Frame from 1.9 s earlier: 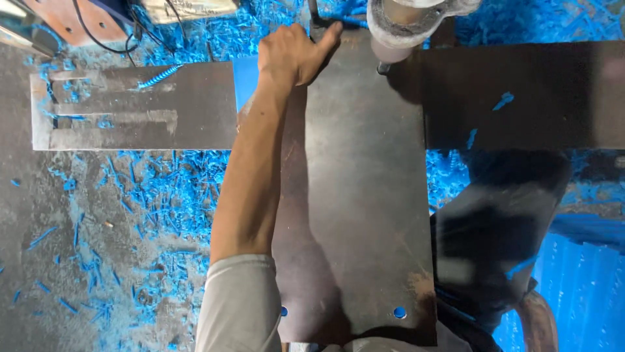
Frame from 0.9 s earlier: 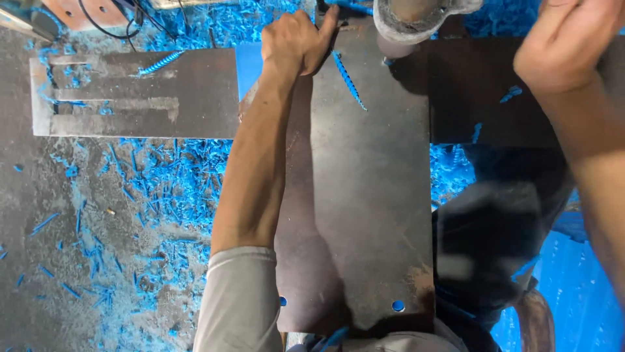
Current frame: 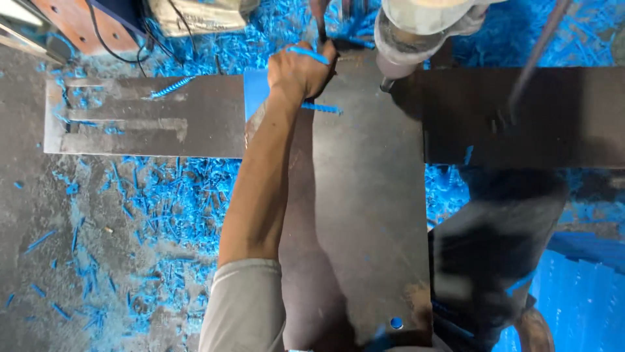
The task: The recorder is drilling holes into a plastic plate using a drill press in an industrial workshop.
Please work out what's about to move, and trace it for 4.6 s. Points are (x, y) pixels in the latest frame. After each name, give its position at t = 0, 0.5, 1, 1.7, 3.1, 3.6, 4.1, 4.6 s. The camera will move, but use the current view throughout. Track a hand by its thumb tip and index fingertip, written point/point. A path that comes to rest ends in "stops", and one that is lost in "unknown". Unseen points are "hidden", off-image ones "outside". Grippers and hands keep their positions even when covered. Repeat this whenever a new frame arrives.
steel template plate with holes: (352, 200) (344, 196) (322, 243) (322, 243) (287, 247) (275, 285) (267, 304) (270, 290)
blue plastic plate: (256, 90) (242, 93) (173, 213) (173, 213) (260, 93) (267, 121) (254, 149) (252, 146)
left hand: (336, 54)/(322, 45) (319, 40)/(297, 51) outside (463, 42)/outside (177, 307)/(187, 293) (212, 331)/(224, 309) outside/(236, 318) outside/(230, 319)

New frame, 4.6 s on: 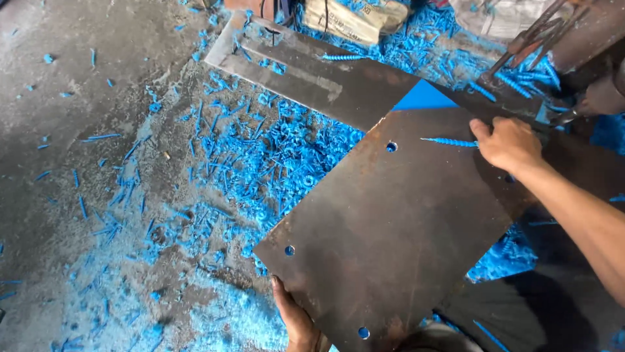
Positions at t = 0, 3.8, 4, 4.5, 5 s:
steel template plate with holes: (395, 225) outside outside hidden hidden
blue plastic plate: (423, 97) (530, 245) (400, 220) (441, 232) (373, 181)
left hand: (274, 283)/(296, 263) (454, 250)/(440, 233) (318, 259)/(300, 243) (293, 305)/(306, 292) (217, 259)/(233, 244)
right hand: (472, 127)/(493, 130) outside outside (511, 344)/(502, 318) (391, 243)/(391, 220)

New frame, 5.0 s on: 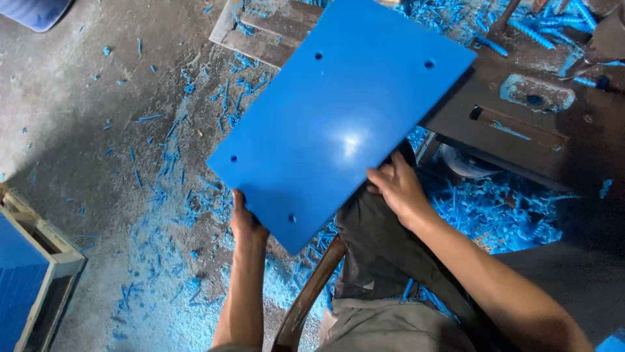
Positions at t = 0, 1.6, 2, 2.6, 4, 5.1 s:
blue plastic plate: (337, 117) (296, 58) stops
wooden-handled hammer: hidden hidden hidden hidden (565, 293) outside
right hand: (370, 178)/(376, 161) outside (613, 247)/(616, 244) outside (553, 314)/(588, 300) outside

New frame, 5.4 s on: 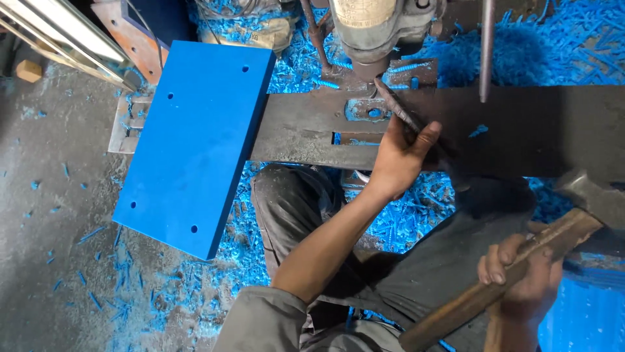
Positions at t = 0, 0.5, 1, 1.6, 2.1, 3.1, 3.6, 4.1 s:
wooden-handled hammer: (522, 266) (512, 291) (531, 307) (434, 223) (513, 254) (536, 299) (532, 272) (546, 313)
pointed rebar punch: (418, 129) (426, 128) (434, 135) (378, 128) (411, 157) (406, 117) (434, 133) (435, 127)
left hand: (437, 127)/(427, 113) (442, 121)/(434, 106) (449, 127)/(438, 110) (349, 111)/(352, 108) (421, 164)/(424, 161) (412, 121)/(420, 117) (445, 141)/(454, 132) (444, 133)/(457, 130)
right hand: (555, 251)/(536, 234) (534, 282)/(521, 280) (584, 284)/(544, 300) (437, 219)/(436, 213) (520, 229)/(513, 223) (598, 284)/(545, 283) (550, 247)/(537, 257) (617, 292)/(575, 296)

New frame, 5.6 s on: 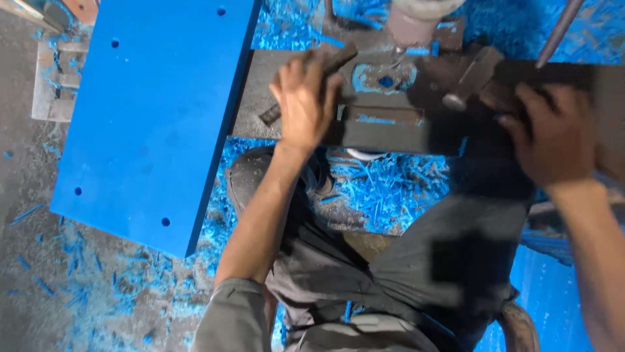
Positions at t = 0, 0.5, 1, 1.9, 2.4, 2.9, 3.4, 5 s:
wooden-handled hammer: (518, 103) (512, 94) (504, 82) hidden hidden hidden hidden hidden
pointed rebar punch: (308, 85) (327, 111) (327, 111) (327, 111) (327, 111) (327, 111) hidden hidden
short dark drill bit: (397, 56) (388, 53) (398, 61) (394, 249) (377, 225) (376, 225) (366, 223) (341, 208)
round white tin can: (365, 154) (365, 154) (365, 154) (365, 154) (329, 163) (328, 158) (314, 159) (343, 155)
left hand: (341, 81)/(330, 53) (412, 54)/(403, 32) (406, 70)/(402, 64) (385, 244)/(393, 241) (368, 229)/(376, 226) (370, 228)/(375, 225) (359, 224)/(366, 222) (330, 209)/(333, 203)
right hand: (504, 122)/(521, 96) (399, 58)/outside (464, 143)/(463, 129) (333, 134)/(328, 126) (356, 171)/(347, 163) (386, 196)/(373, 187) (369, 176)/(352, 167) (395, 155)/(395, 148)

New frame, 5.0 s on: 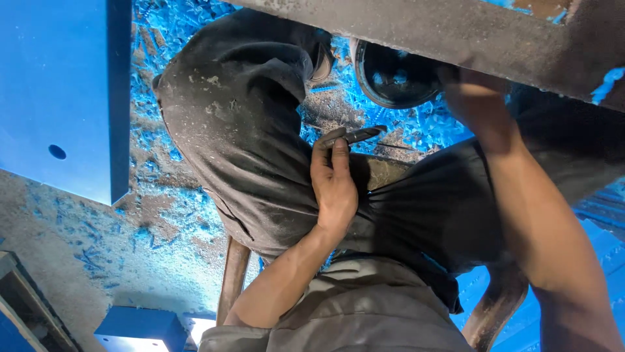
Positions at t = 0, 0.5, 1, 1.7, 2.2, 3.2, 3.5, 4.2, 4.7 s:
short dark drill bit: (353, 137) (348, 117) (347, 116) (349, 115) (352, 117) (360, 129) (361, 134) (374, 108) hidden
thick steel drill bit: hidden hidden hidden hidden hidden hidden hidden (448, 117) (410, 150)
left hand: (341, 141)/(345, 131) (335, 135)/(337, 131) (331, 133)/(340, 137) (334, 133)/(343, 134) (337, 130)/(346, 130) (346, 141)/(353, 144) (348, 141)/(353, 143) (374, 105)/(354, 110) (387, 98)/(381, 85)
right hand: (439, 69)/(441, 58) (382, 46)/(384, 37) (397, 44)/(398, 37) (392, 62)/(395, 56) (394, 71)/(398, 67) (393, 78)/(393, 86) (394, 73)/(393, 84) (455, 118)/(438, 115) (423, 165)/(418, 166)

